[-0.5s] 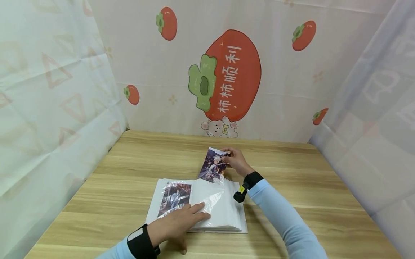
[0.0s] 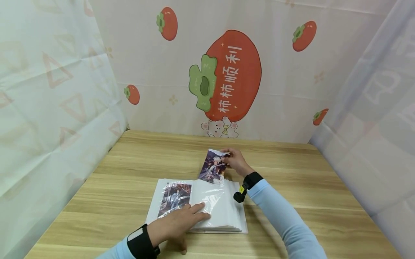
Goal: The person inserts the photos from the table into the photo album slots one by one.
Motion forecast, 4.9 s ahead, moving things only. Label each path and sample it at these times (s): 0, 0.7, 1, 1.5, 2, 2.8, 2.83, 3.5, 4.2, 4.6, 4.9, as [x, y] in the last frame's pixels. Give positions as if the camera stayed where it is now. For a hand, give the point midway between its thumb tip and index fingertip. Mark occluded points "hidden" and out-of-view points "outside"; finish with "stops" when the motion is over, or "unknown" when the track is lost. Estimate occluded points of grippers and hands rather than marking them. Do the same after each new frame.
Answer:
photo of a person in a silver headdress: [213, 167] [211, 169] [211, 174] [210, 180] [209, 187] [208, 196] stops
left hand: [196, 237] [196, 237] [196, 236] [195, 236] [195, 237] [195, 236] [195, 236] [195, 236] [189, 238] [173, 233] [162, 231]
right hand: [218, 156] [214, 157] [213, 161] [211, 167] [208, 174] [208, 180] [208, 180] [208, 179] [227, 191] [237, 206] [240, 213]

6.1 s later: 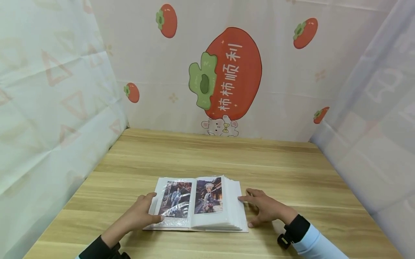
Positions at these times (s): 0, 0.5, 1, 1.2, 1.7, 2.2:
white photo album: [196, 204] [196, 204] [195, 204] [196, 203] [200, 202] [212, 202]
left hand: [155, 208] [152, 211] [151, 209] [153, 206] [162, 201] [188, 201]

